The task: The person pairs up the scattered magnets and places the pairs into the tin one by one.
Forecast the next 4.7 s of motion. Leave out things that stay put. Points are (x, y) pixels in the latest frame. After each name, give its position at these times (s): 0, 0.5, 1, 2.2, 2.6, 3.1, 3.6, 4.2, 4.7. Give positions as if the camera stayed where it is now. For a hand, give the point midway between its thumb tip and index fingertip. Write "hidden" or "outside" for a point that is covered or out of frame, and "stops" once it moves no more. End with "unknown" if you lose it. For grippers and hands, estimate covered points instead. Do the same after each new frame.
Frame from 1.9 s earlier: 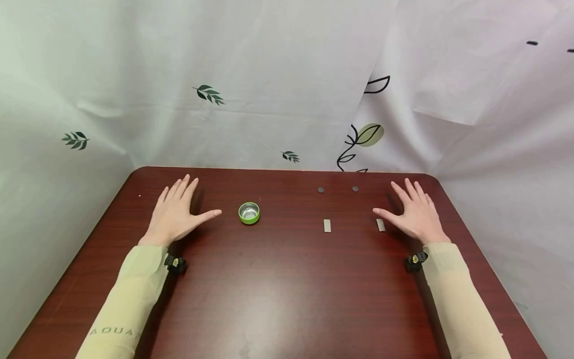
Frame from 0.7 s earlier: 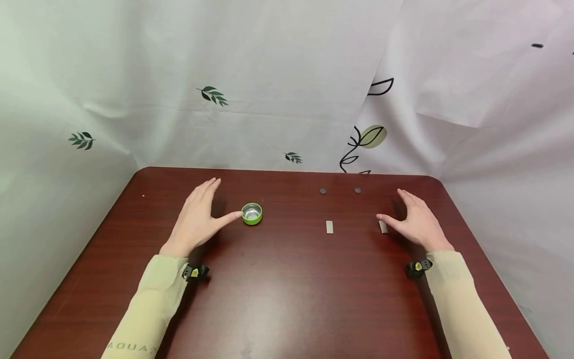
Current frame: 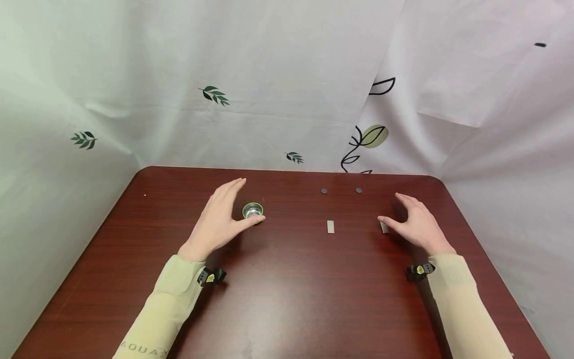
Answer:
rectangular silver magnet: (384, 227) (384, 227) (384, 227) (384, 227) (384, 227) (375, 228) (369, 229) (360, 227) (355, 226)
left hand: (248, 199) (270, 205) (298, 214) (329, 226) stops
right hand: (388, 207) (386, 211) (386, 217) (385, 227) (384, 229) (375, 230) (369, 230) (358, 229) (354, 228)

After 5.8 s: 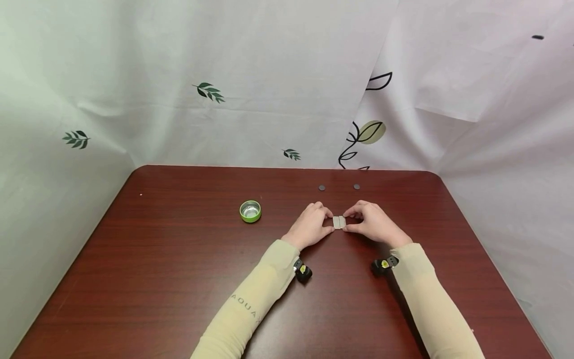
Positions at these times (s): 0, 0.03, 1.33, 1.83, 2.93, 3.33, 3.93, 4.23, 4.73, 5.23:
left hand: (330, 225) (330, 224) (324, 223) (311, 219) (252, 205) (250, 209) stops

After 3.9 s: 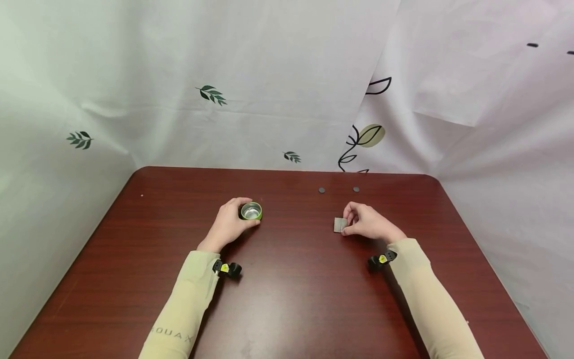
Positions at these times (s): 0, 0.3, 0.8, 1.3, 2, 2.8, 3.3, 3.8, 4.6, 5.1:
rectangular silver magnet: (337, 224) (336, 223) (337, 223) (337, 223) (338, 223) (335, 218) (328, 216) (322, 212) (315, 201) (314, 200)
rectangular silver magnet: (343, 225) (343, 224) (343, 222) (344, 222) (344, 222) (341, 217) (335, 216) (328, 212) (322, 202) (320, 202)
right hand: (341, 228) (337, 227) (338, 224) (339, 222) (341, 221) (338, 216) (333, 214) (325, 209) (320, 201) (317, 200)

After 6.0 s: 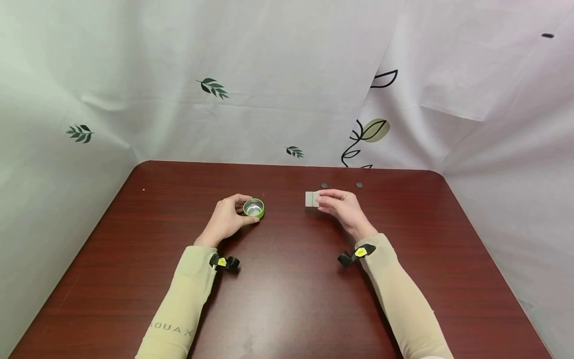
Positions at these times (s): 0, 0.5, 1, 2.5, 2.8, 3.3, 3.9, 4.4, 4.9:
rectangular silver magnet: (309, 198) (303, 199) (298, 199) (286, 198) (283, 198) (275, 202) (266, 205) (261, 204) (257, 206)
rectangular silver magnet: (316, 199) (310, 200) (306, 200) (293, 198) (290, 198) (282, 201) (273, 203) (268, 203) (263, 204)
right hand: (314, 196) (308, 197) (302, 200) (290, 197) (286, 197) (278, 199) (268, 201) (263, 201) (259, 201)

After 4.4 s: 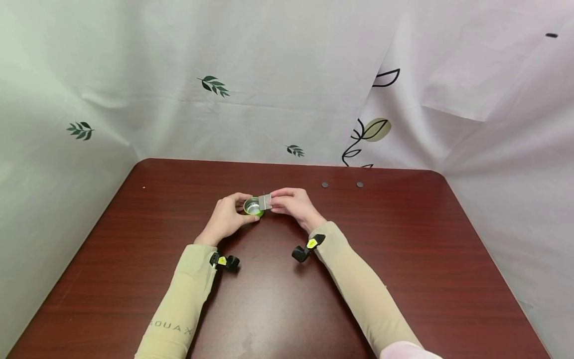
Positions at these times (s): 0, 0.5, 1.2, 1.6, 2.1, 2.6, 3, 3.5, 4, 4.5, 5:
rectangular silver magnet: (262, 202) (257, 204) (253, 205) (251, 207) (252, 208) stops
rectangular silver magnet: (268, 201) (264, 202) (258, 204) stops
left hand: (250, 209) (249, 208) (249, 208) (250, 208) (250, 208) (250, 209) (251, 209) (250, 208) (251, 204) (269, 199) (288, 197)
right hand: (264, 199) (259, 200) (250, 198) (248, 203) (249, 205) (257, 197) (264, 195) (275, 193) (285, 192) (299, 190) (313, 191)

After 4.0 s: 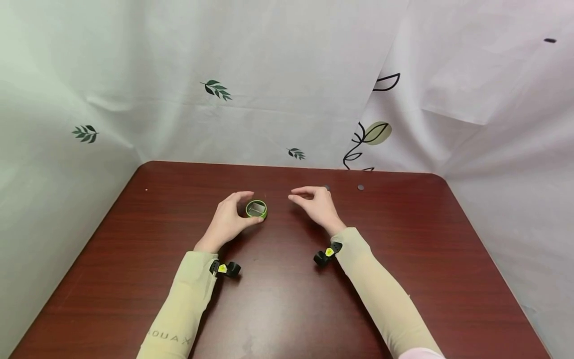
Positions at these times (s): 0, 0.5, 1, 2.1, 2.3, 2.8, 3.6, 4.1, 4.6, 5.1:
left hand: (252, 207) (270, 201) (289, 199) (314, 199) (316, 195) (323, 183) (327, 186) (329, 193) stops
right hand: (286, 195) (300, 193) (314, 193) (348, 193) (353, 191) (363, 183) (362, 183) (362, 184) (357, 188) (351, 193)

